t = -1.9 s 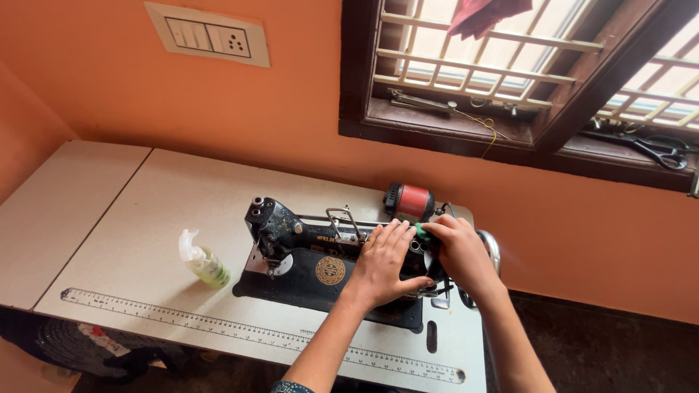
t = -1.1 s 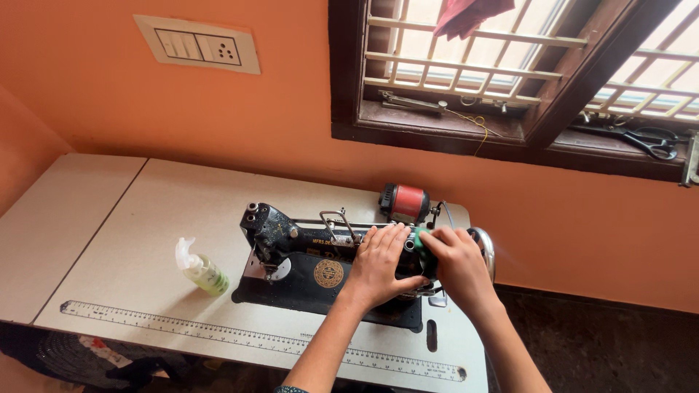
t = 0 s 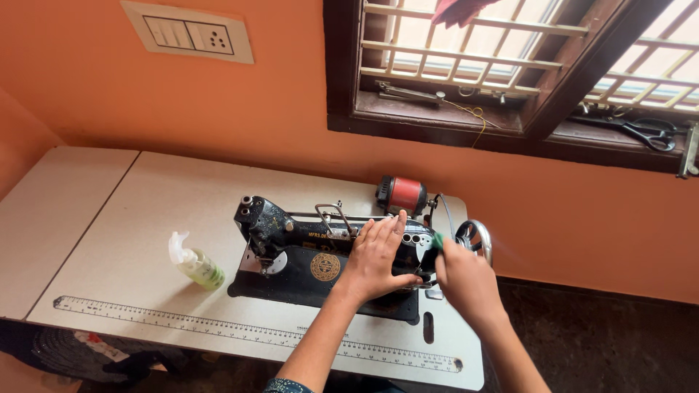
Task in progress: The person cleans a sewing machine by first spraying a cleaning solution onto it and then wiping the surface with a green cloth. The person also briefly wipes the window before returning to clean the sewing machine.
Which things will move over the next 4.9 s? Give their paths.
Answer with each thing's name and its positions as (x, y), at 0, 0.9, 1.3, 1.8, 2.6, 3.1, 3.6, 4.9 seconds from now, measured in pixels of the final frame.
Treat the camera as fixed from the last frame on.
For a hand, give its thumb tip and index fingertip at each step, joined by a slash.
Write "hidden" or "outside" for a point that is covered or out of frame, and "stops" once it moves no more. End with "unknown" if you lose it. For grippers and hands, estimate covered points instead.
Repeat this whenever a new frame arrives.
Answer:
green scrubbing cloth: (437, 241) (439, 242) (431, 286) (427, 289) (370, 227) (368, 212) (357, 250) (358, 264)
left hand: (420, 283)/(400, 209) (405, 277)/(406, 213) (404, 276)/(404, 214) (406, 278)/(401, 210) (313, 222)/(314, 199) (325, 201)/(327, 224) (314, 212)/(315, 235) (311, 212)/(309, 233)
right hand: (442, 254)/(445, 253) (448, 255)/(446, 233) (448, 296)/(434, 274) (448, 300)/(433, 279) (387, 241)/(376, 225) (377, 231)/(372, 214) (356, 267)/(364, 245) (359, 277)/(367, 260)

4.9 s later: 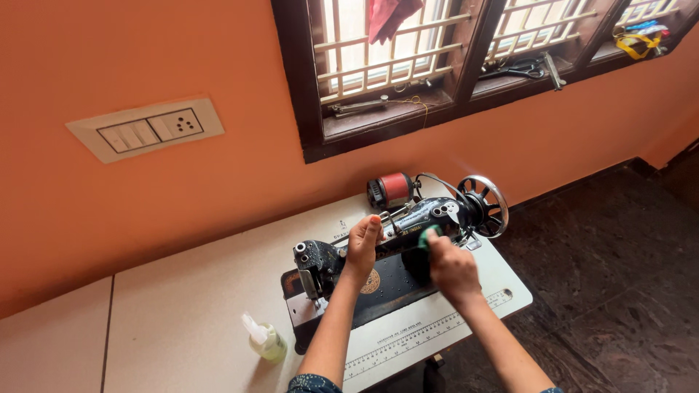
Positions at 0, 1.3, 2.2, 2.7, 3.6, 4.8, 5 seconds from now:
green scrubbing cloth: (428, 238) (437, 229) (448, 250) (452, 246) (430, 216) (387, 209) (391, 217)
right hand: (435, 248)/(434, 231) (438, 242)/(438, 221) (449, 257)/(447, 244) (444, 244)/(455, 238) (431, 229)/(430, 211) (392, 216)/(391, 214) (400, 226)/(395, 222)

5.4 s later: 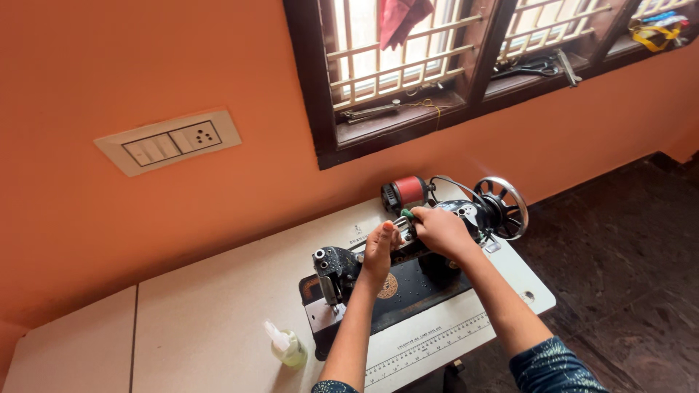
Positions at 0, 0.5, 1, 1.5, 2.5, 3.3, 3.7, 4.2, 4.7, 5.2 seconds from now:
green scrubbing cloth: (407, 215) (436, 220) hidden hidden hidden (378, 259) (454, 243) (410, 261) (375, 292) (461, 275)
left hand: (385, 224)/(390, 244) (385, 224)/(391, 244) (441, 194)/(429, 206) (462, 199)/(448, 201) (457, 199)/(442, 212) (442, 200)/(427, 223) (397, 218)/(400, 233) (400, 217)/(400, 236) (400, 215)/(399, 234) (388, 210)/(395, 218)
right hand: (417, 223)/(413, 221) (447, 234)/(440, 215) (397, 240)/(399, 238) (400, 263)/(406, 262) (383, 268)/(394, 271) (389, 274)/(380, 249) (467, 252)/(461, 222) (411, 269)/(417, 244) (375, 293)/(373, 292) (465, 275)/(456, 267)

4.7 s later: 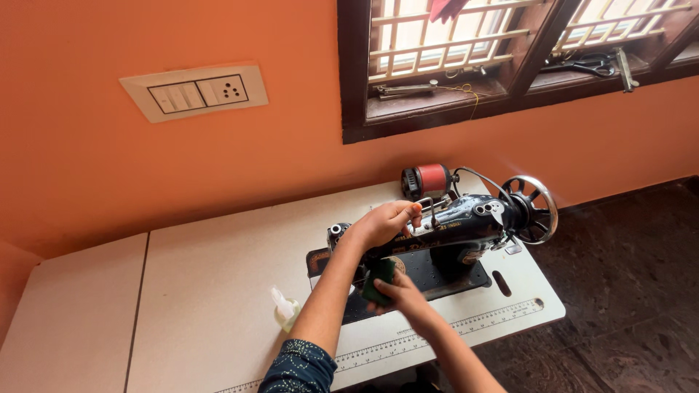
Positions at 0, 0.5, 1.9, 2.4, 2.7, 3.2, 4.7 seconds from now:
green scrubbing cloth: (378, 281) (470, 277) (452, 205) (387, 225) (383, 235) (394, 213) (394, 210)
left hand: (418, 205)/(414, 225) (407, 198)/(412, 208) (461, 194)/(442, 178) (376, 226)/(378, 217) (385, 243)/(389, 232) (392, 223)/(390, 220) (404, 227)/(392, 203)
right hand: (378, 282)/(376, 280) (474, 278)/(466, 268) (459, 196)/(451, 183) (442, 197)/(431, 176) (445, 198)/(434, 179) (449, 201)/(439, 186) (452, 201)/(448, 199)

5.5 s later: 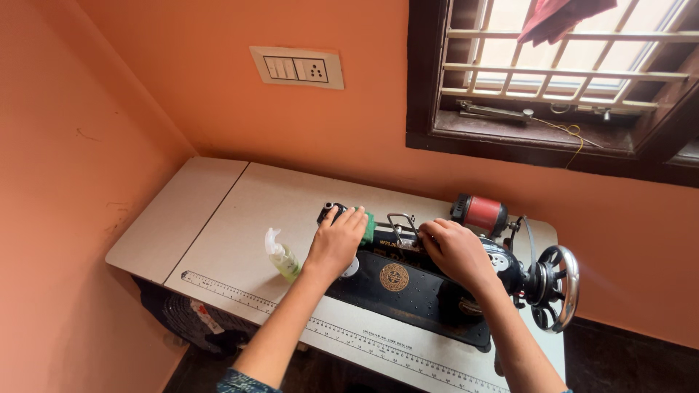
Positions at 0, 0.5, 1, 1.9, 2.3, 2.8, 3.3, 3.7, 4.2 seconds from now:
green scrubbing cloth: (366, 227) (334, 221) (368, 284) (366, 245) (341, 237) (332, 235) (337, 236) (335, 233) (337, 216)
left hand: (354, 232)/(363, 214) (333, 225)/(327, 214) (365, 291)/(367, 277) (312, 223)/(311, 214) (323, 202)/(334, 197) (321, 202)/(330, 199) stops
right hand: (423, 236)/(424, 232) (430, 224)/(428, 212) (367, 301)/(359, 270) (363, 253)/(371, 237) (344, 248)/(341, 229) (338, 248)/(334, 225) (341, 250)/(340, 228) (333, 247)/(338, 229) (338, 225)/(343, 205)

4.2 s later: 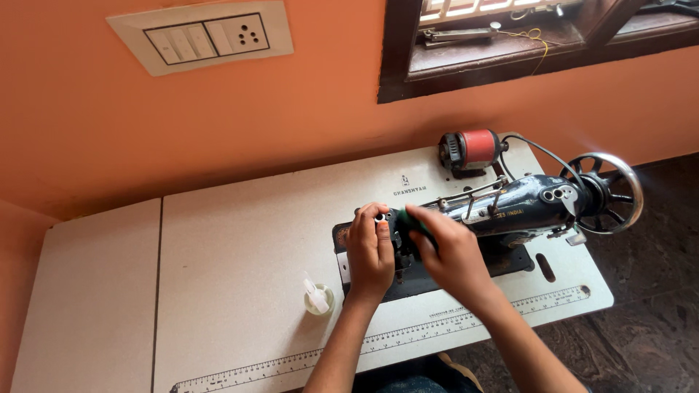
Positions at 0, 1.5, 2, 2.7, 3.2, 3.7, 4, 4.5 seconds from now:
green scrubbing cloth: (411, 224) (413, 234) (412, 232) (409, 228) (444, 244) (435, 247) (416, 227) (428, 252)
left hand: (382, 222)/(385, 211) (387, 243)/(371, 202) (370, 237)/(374, 211) (366, 230)/(374, 215) (373, 231)/(368, 211) (395, 223)/(390, 210) (387, 221)/(389, 210) (386, 222)/(390, 211)
right hand: (417, 234)/(412, 209) (410, 236)/(420, 227) (410, 238)/(413, 218) (441, 233)/(411, 224) (455, 255)/(448, 235) (440, 257)/(436, 232) (417, 233)/(417, 223) (425, 258)/(430, 245)

